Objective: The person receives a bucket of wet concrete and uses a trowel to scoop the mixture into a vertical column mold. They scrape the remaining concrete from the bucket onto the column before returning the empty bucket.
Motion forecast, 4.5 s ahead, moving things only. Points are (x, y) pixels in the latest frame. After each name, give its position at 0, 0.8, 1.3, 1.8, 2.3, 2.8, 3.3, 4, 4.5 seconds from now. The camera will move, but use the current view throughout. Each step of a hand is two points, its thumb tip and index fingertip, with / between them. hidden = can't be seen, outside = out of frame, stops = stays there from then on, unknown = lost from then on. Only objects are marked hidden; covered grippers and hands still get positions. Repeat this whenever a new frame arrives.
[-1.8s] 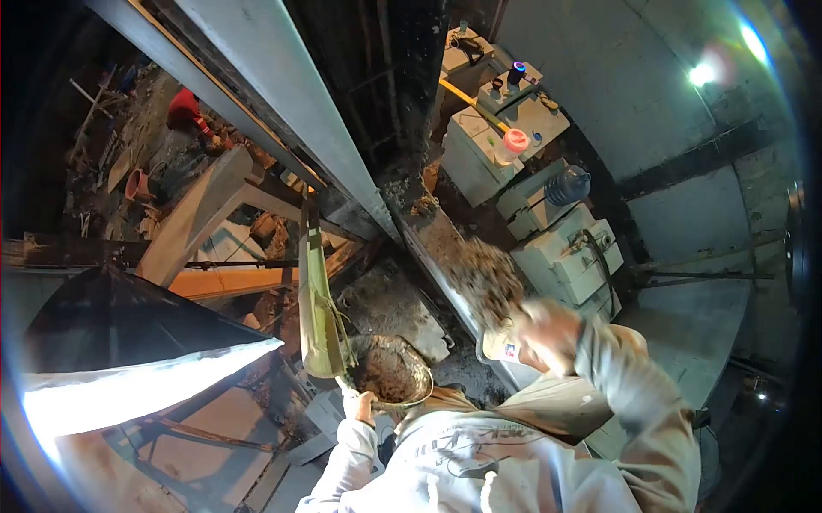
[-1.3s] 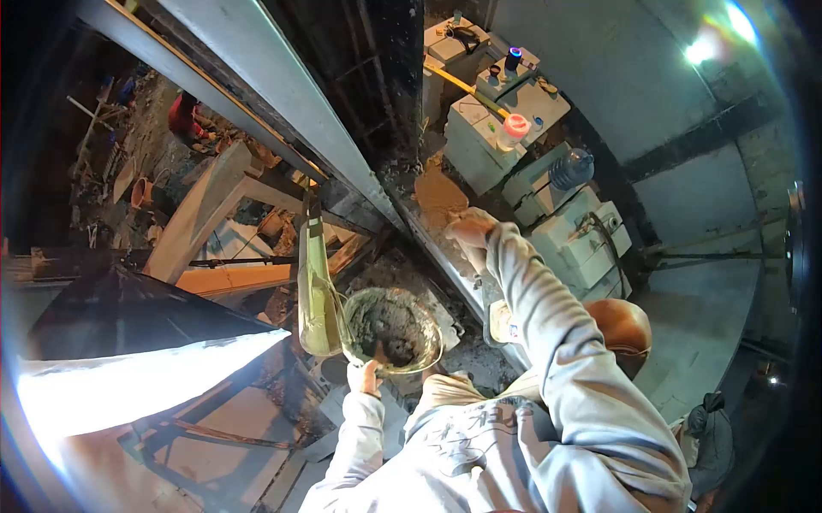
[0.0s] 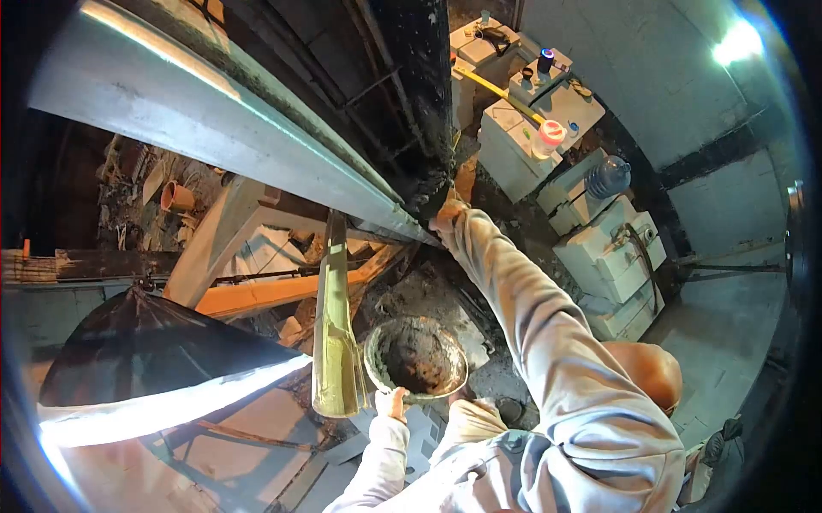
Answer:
masonry trowel: (448, 201) (455, 218) (436, 174) (452, 238) (448, 223) (452, 193) (466, 198) (435, 218) (440, 207)
right hand: (437, 220)/(440, 214) (451, 247)/(457, 240) (419, 183)/(423, 182) (454, 258)/(455, 255) (442, 233)/(444, 243) (441, 222)/(444, 225) (473, 236)/(478, 224) (441, 240)/(441, 237) (446, 242)/(446, 239)

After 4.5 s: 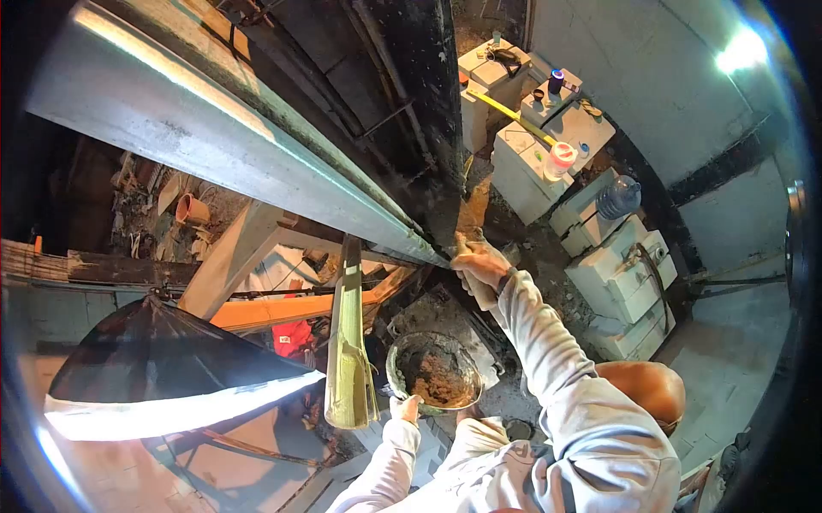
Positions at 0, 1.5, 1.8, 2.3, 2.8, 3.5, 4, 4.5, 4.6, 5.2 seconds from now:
concrete-crusted bucket: (434, 372) (442, 364) (443, 363) (438, 377) (432, 384) (428, 389) (431, 390) (430, 391) (426, 388) (460, 361)
masonry trowel: (451, 232) (449, 246) (427, 225) (456, 239) (442, 242) (447, 230) (496, 270) (516, 170) (532, 155) (565, 233)
left hand: (419, 396)/(406, 393) (423, 388)/(410, 387) (426, 389)/(413, 389) (422, 400)/(407, 400) (417, 409)/(406, 408) (414, 414)/(402, 411) (415, 415)/(406, 411) (406, 411)/(406, 411) (402, 406)/(402, 407) (432, 386)/(430, 381)
right hand: (456, 265)/(457, 262) (459, 282)/(462, 277) (432, 253)/(434, 242) (474, 277)/(476, 271) (428, 266)/(431, 271) (449, 257)/(453, 251) (492, 308)/(497, 308) (518, 222)/(519, 227) (550, 222)/(555, 204) (593, 393)/(597, 384)

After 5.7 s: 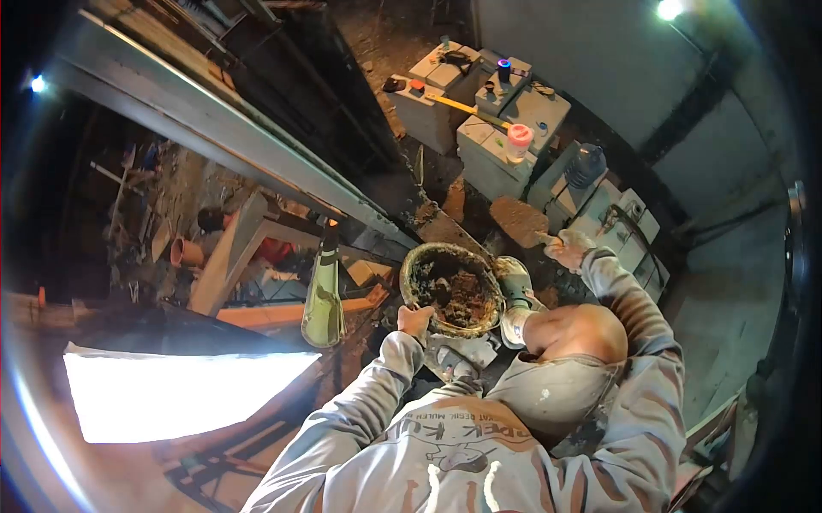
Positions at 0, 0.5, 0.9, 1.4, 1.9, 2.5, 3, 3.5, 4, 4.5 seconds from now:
concrete-crusted bucket: (451, 290) (442, 307) (421, 337) (413, 341) (423, 337) (414, 337) (436, 272) (468, 252) (444, 254) (455, 254)
masonry trowel: (524, 226) (451, 215) (429, 212) (418, 197) (443, 240) (425, 205) (489, 189) (485, 218) (459, 249) (464, 274)
left hand: (433, 311)/(427, 311) (431, 337)/(424, 333) (413, 359)/(402, 360) (406, 369)/(404, 371) (411, 363)/(402, 364) (402, 363)/(396, 359) (415, 301)/(406, 298) (437, 268)/(425, 238) (416, 275)/(405, 260) (428, 275)/(420, 263)
right hand: (551, 248)/(564, 249) (470, 231)/(483, 228) (440, 231)/(451, 229) (424, 208)/(436, 206) (454, 268)/(466, 267) (432, 219)/(444, 214) (543, 213)/(545, 200) (516, 235)/(520, 232) (499, 258)/(503, 256) (483, 294)/(483, 290)

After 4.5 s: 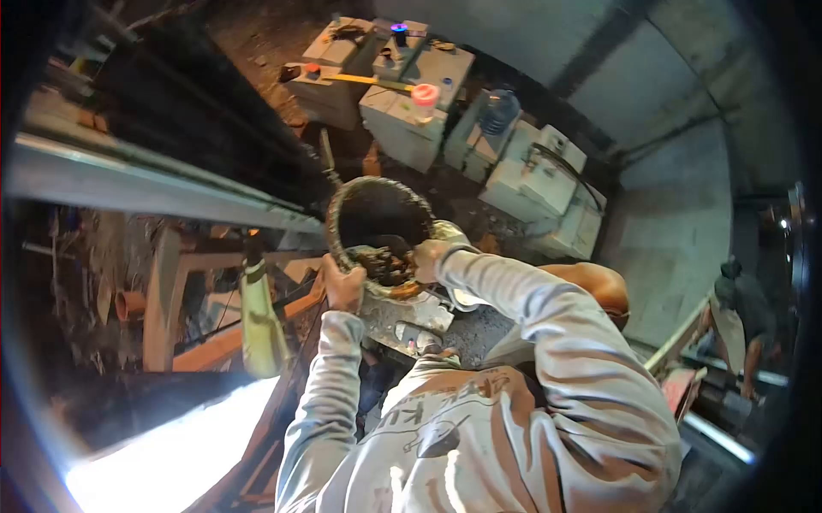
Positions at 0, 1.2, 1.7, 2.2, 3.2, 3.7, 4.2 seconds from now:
concrete-crusted bucket: (380, 236) (360, 269) (371, 350) (360, 332) (384, 255) (371, 237) (363, 238)
masonry trowel: (396, 254) (400, 267) (299, 188) (358, 240) (420, 237) (383, 269) (382, 257)
left hand: (358, 266)/(347, 255) (359, 315)/(350, 306) (368, 379)/(349, 372) (354, 364)/(339, 355) (359, 272)/(352, 265) (339, 241)/(328, 235) (331, 253)/(324, 245)
right hand: (421, 270)/(420, 264) (453, 312)/(456, 312) (334, 211)/(340, 206) (411, 269)/(410, 260) (446, 240)/(446, 234) (422, 274)/(421, 270) (432, 289)/(427, 288)

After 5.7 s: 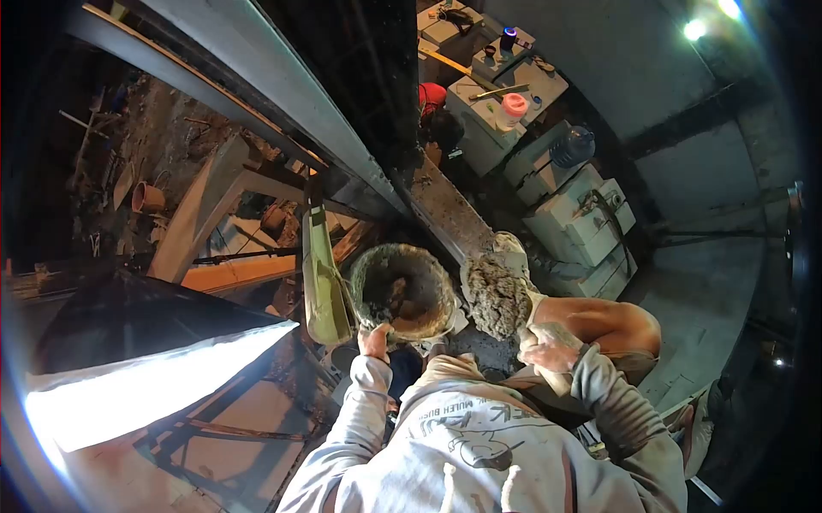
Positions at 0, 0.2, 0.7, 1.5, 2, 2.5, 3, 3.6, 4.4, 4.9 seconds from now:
concrete-crusted bucket: (401, 292) (396, 315) (405, 319) (402, 321) (413, 308) (466, 231) (468, 233) (470, 229) (469, 242) (468, 234)
masonry trowel: (501, 301) (458, 220) (432, 205) (406, 161) (445, 175) (517, 228) (477, 197) (473, 215) (484, 260) (455, 267)
left hand: (386, 327)/(381, 317) (383, 341)/(375, 333) (389, 344)/(382, 339) (386, 343)/(384, 340) (392, 336)/(388, 329) (434, 265)/(428, 251) (440, 260)/(430, 240) (442, 259)/(429, 233) (432, 262)/(423, 249) (430, 265)/(421, 252)
right hand: (517, 354)/(523, 351) (479, 258)/(483, 261) (443, 236)/(445, 239) (413, 174)/(410, 177) (458, 208)/(460, 207) (551, 284)/(549, 267) (503, 230)/(501, 226) (495, 247)/(494, 242) (507, 287)/(508, 284) (468, 304)/(477, 303)

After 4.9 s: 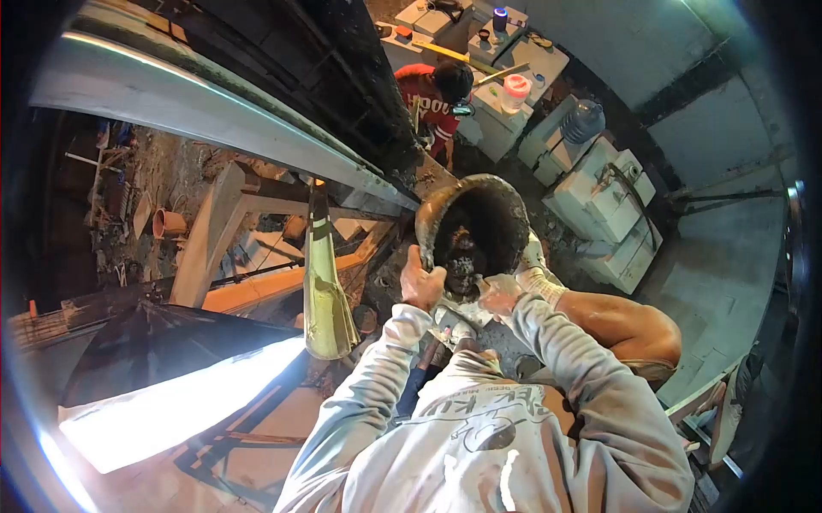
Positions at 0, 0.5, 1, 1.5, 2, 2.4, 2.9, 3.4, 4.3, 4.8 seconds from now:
concrete-crusted bucket: (471, 231) (468, 240) (429, 264) (402, 345) (441, 284) (469, 233) (471, 229) (464, 230) (469, 237) (473, 237)
masonry trowel: (465, 264) (475, 257) (481, 260) (389, 153) (487, 188) (506, 216) (470, 247) (470, 245) (492, 239) (499, 225)
left hand: (436, 267)/(425, 255) (434, 280)/(423, 260) (415, 308)/(405, 290) (388, 367)/(376, 364) (412, 314)/(403, 301) (435, 264)/(431, 247) (436, 259)/(430, 238) (423, 259)/(406, 236) (430, 260)/(419, 245) (449, 268)/(439, 254)
right hand: (481, 302)/(491, 299) (504, 298)/(507, 300) (514, 316)/(520, 318) (405, 173)/(409, 175) (512, 250)/(516, 242) (534, 268)/(536, 257) (492, 282)/(491, 275) (484, 266)/(487, 262) (506, 275)/(509, 261) (520, 251)/(523, 252)

